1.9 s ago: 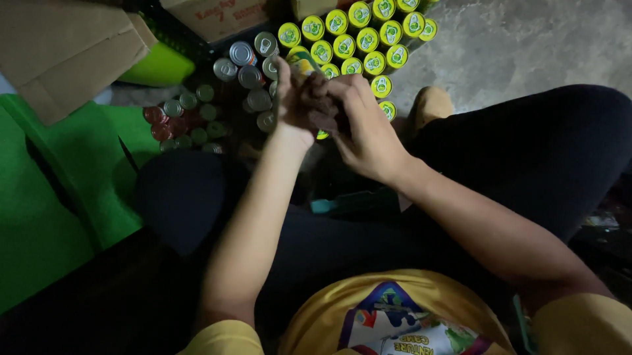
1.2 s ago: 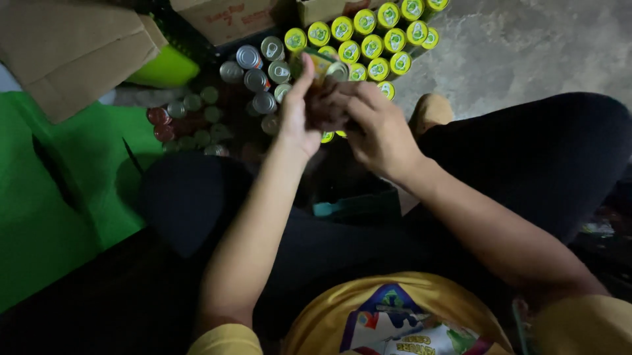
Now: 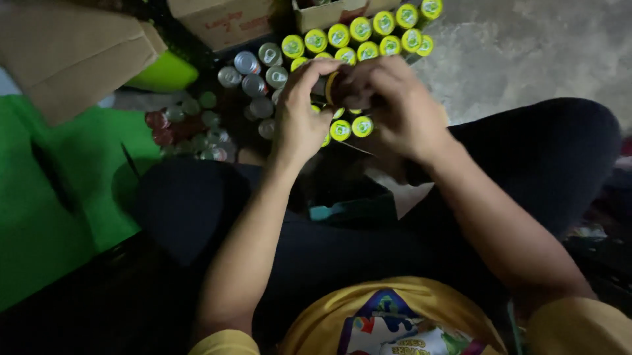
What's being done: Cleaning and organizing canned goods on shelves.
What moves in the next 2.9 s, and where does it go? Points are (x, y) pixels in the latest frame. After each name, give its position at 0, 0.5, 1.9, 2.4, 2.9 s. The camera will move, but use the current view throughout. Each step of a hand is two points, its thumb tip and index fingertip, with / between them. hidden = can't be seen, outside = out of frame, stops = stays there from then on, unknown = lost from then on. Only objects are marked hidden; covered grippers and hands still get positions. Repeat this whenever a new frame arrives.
brown cloth: (355, 89) (346, 117) hidden (364, 118) (364, 118)
green Mega sardine can: (326, 85) (324, 85) (351, 90) hidden hidden
left hand: (340, 104)/(338, 65) (325, 99)/(330, 61) (320, 85)/(329, 76) (333, 65)/(335, 61) outside
right hand: (361, 124)/(355, 104) (362, 130)/(344, 107) (351, 113)/(351, 80) unknown

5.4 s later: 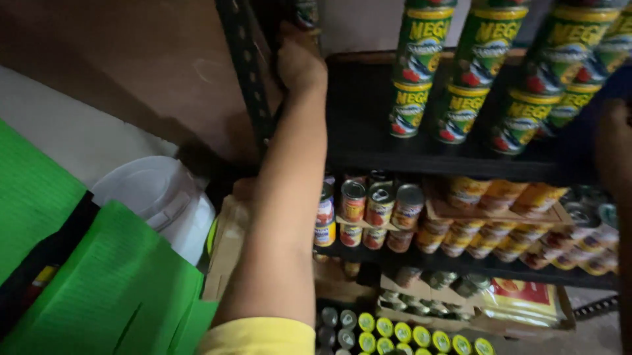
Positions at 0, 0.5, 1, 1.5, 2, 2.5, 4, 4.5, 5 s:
stack of green Mega sardine cans: (306, 18) (276, 26) (276, 26) (276, 26) (276, 26) (276, 26) hidden hidden hidden
green Mega sardine can: (407, 110) (407, 110) (314, 98) (315, 96) (316, 94) (316, 94) (299, 92) stops
green Mega sardine can: (421, 47) (421, 47) (335, 40) (390, 94) (403, 77) (318, 35) stops
green Mega sardine can: (431, 4) (403, 2) outside hidden hidden hidden outside outside outside
left hand: (299, 36)/(293, 35) (401, 124)/(354, 65) (339, 107)/(313, 78) (349, 106)/(362, 25) (379, 94)/(393, 63) (333, 47)/(307, 3) (340, 62)/(314, 41) (340, 66)/(312, 45) (338, 66)/(311, 45)

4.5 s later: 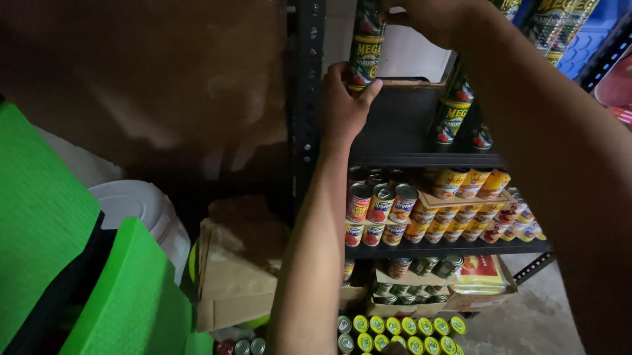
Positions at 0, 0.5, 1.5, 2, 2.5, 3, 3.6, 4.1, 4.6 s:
green Mega sardine can: (357, 99) (357, 101) (330, 89) (318, 88) (316, 87) (317, 86) (317, 88) (326, 87) (324, 85)
green Mega sardine can: (365, 60) (365, 60) (326, 49) (316, 49) stops
green Mega sardine can: (370, 17) (355, 17) (327, 19) (317, 21) (315, 21) (315, 23) (316, 25) hidden hidden
stack of green Mega sardine cans: (458, 91) (458, 91) (458, 91) (458, 91) (458, 91) (458, 91) (458, 91) (470, 83) (461, 82)
left hand: (381, 82)/(352, 66) (380, 82)/(352, 66) (329, 83)/(304, 64) (311, 87)/(293, 79) (312, 90)/(301, 78) (321, 92)/(308, 78) (321, 91)/(310, 80) (331, 89)/(318, 78) (331, 91)/(318, 78)

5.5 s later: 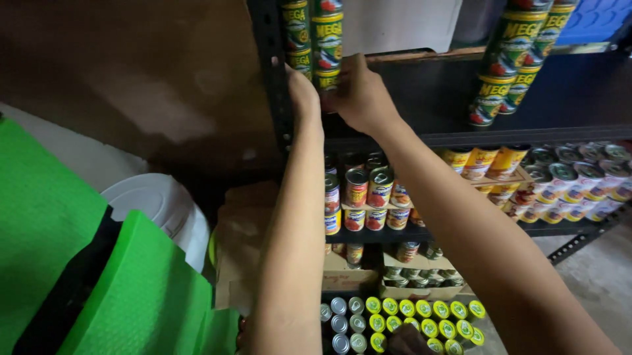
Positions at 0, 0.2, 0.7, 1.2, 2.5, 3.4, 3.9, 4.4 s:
green Mega sardine can: hidden hidden hidden hidden outside (347, 3) (292, 3) (290, 7)
stack of green Mega sardine cans: (327, 41) (305, 39) (298, 36) (297, 34) (290, 34) (290, 34) hidden hidden
stack of two green Mega sardine cans: (500, 75) (500, 75) (500, 75) (500, 75) (515, 76) (347, 77) (300, 70) (296, 66)
right hand: (324, 96)/(344, 64) (308, 82)/(324, 64) (310, 80)/(313, 71) (311, 78)/(315, 69) (490, 113)/(532, 94) (341, 113)/(364, 87) (304, 102)/(313, 75) (300, 96)/(314, 77)

